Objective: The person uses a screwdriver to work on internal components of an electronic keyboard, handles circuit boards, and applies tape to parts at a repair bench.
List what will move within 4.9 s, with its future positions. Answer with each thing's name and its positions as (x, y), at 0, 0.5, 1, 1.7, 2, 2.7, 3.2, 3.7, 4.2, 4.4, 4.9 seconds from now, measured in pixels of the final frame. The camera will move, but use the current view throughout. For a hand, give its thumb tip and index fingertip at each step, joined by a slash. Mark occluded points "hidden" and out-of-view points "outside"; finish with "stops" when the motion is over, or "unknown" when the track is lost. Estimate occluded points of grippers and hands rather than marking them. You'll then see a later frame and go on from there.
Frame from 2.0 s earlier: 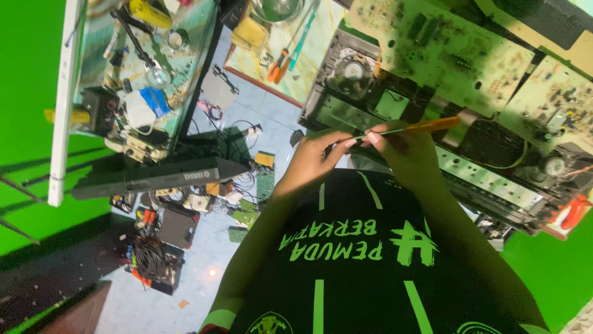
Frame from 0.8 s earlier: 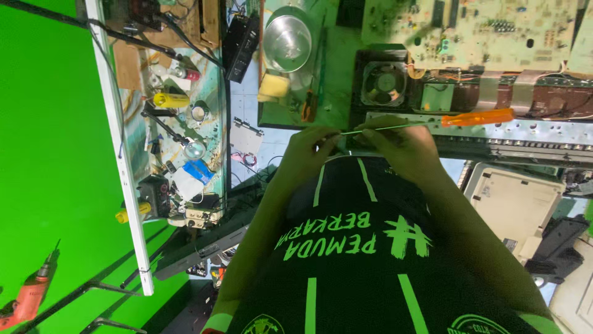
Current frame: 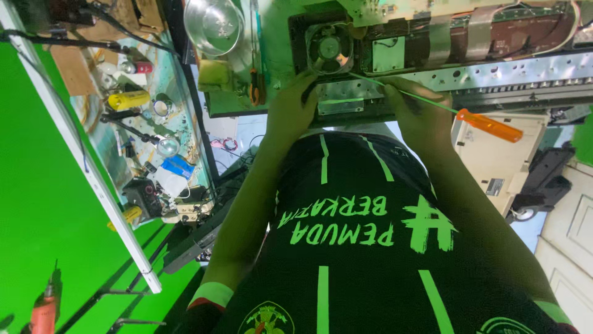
orange-handled long screwdriver: (461, 115) (416, 112) (383, 123) (356, 138) (340, 130) (313, 116) (262, 118) (215, 112) (181, 45) (154, 14) outside
left hand: (317, 90)/(313, 73) (311, 83)/(309, 64) (289, 99)/(292, 86) (252, 107)/(255, 86) (237, 105)/(238, 81) (183, 122)/(186, 107) (142, 70)/(150, 66) (111, 29)/(114, 23) outside outside outside
right hand: (387, 91)/(386, 81) (366, 71)/(369, 58) (361, 80)/(360, 72) (302, 103)/(299, 101) (277, 103)/(280, 97) (247, 102)/(249, 94) (207, 79)/(212, 71) (168, 60)/(177, 56) outside outside outside

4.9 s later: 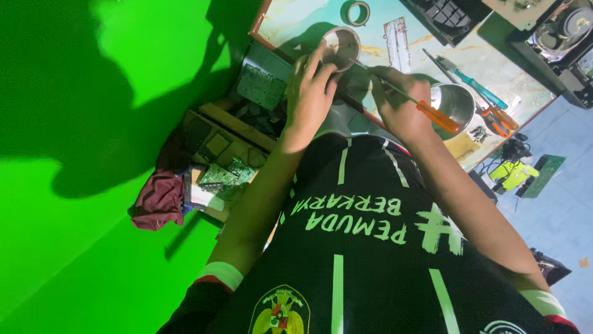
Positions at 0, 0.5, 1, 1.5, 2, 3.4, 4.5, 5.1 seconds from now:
orange-handled long screwdriver: (420, 106) (416, 109) (475, 154) (568, 225) outside outside outside outside
small metal-framed speaker: (570, 23) (570, 23) (570, 23) (570, 23) (570, 23) (570, 23) (570, 23) outside
tape roll with pink core: (340, 49) (342, 52) (334, 63) (334, 63) (334, 63) hidden hidden hidden
left hand: (333, 83)/(332, 69) (335, 83)/(335, 72) (380, 96)/(396, 84) (462, 137)/(472, 126) (549, 165)/(551, 160) outside outside outside
right hand: (374, 79)/(372, 70) (372, 86)/(371, 74) (416, 110)/(416, 105) (495, 160)/(495, 155) (584, 187)/(581, 179) outside outside outside

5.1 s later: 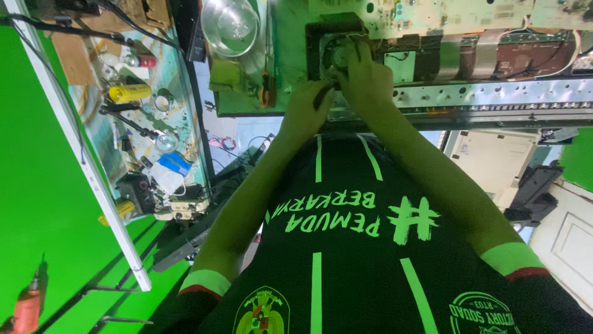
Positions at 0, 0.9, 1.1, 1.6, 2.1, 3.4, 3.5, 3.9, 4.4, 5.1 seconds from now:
orange-handled long screwdriver: (443, 110) (430, 113) stops
small metal-framed speaker: (339, 56) (330, 71) (328, 71) (328, 60) (342, 63) (337, 57) stops
left hand: (332, 92)/(330, 81) (314, 86)/(311, 78) (312, 81)/(313, 80) (312, 49)/(308, 33) (337, 44)/(332, 28) (316, 52)/(317, 41) (316, 54)/(315, 43) (314, 64)/(313, 50) (313, 70)/(308, 44) (319, 64)/(315, 43)
right hand: (335, 76)/(352, 42) (321, 74)/(345, 61) (320, 87)/(344, 77) (360, 72)/(358, 50) (352, 85)/(361, 72) (345, 74)/(344, 38) (349, 68)/(348, 40) (348, 68)/(354, 76) (336, 65)/(343, 77) (324, 64)/(346, 70)

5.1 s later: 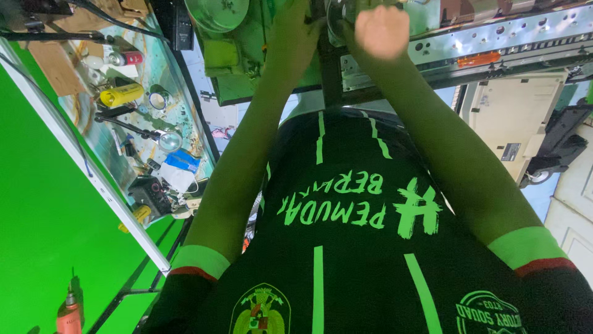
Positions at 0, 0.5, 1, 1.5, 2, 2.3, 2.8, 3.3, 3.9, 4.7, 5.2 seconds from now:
small metal-framed speaker: (347, 14) (341, 12) (337, 17) (316, 10) stops
left hand: (325, 20)/outside (333, 23)/outside (316, 39)/(304, 0) (312, 46)/(300, 58) (235, 72)/(234, 69) (154, 67)/(150, 54) (47, 10)/outside outside outside outside outside
right hand: (334, 17)/(361, 21) (352, 23)/(364, 36) (338, 38)/(354, 13) (347, 45)/(354, 50) (322, 40)/(324, 33) (249, 25)/(252, 22) (134, 13)/(143, 10) outside outside outside outside

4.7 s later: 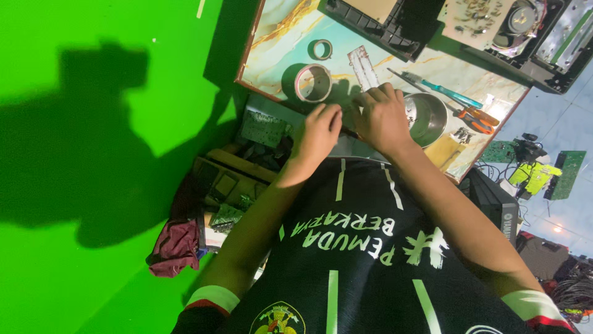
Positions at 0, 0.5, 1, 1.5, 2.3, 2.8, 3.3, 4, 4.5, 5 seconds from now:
tape roll with pink core: (313, 83) (304, 82) (300, 84) (309, 80) (314, 73) (314, 73) (314, 73) hidden hidden hidden
small piece of clear tape: hidden hidden hidden hidden (479, 97) (533, 114) (550, 105) outside outside outside
left hand: (339, 115)/(338, 109) (296, 98)/(287, 74) (296, 93)/(290, 74) (300, 93)/(293, 79) (463, 105)/(460, 103) (514, 120)/(520, 119) (539, 112)/(538, 101) (522, 5)/outside (509, 4)/outside (499, 7)/outside
right hand: (352, 111)/(356, 100) (317, 90)/(320, 87) (312, 87)/(316, 90) (317, 95)/(322, 88) (500, 104)/(500, 96) (556, 122)/(555, 112) (561, 99)/(555, 91) outside outside outside

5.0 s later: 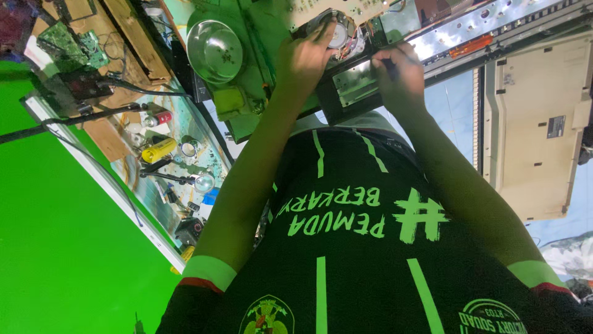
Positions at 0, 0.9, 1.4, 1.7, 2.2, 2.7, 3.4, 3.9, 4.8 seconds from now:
small piece of clear tape: (377, 61) (391, 31) hidden hidden hidden hidden (364, 52) (357, 65) (359, 74)
left hand: (336, 46)/(333, 18) (338, 47)/(333, 16) (339, 46)/(335, 12) (340, 52)/(335, 15) (339, 42)/(335, 4) (339, 45)/(332, 7) (355, 52)/(353, 51) (357, 65)/(353, 63) (358, 72)/(349, 82)
right hand: (374, 62)/(377, 60) (391, 32)/(392, 28) (370, 56)/(375, 67) (367, 56)/(372, 57) (367, 55)/(369, 58) (371, 49)/(372, 46) (372, 58)/(369, 52) (365, 74)/(360, 53) (362, 82)/(355, 77)

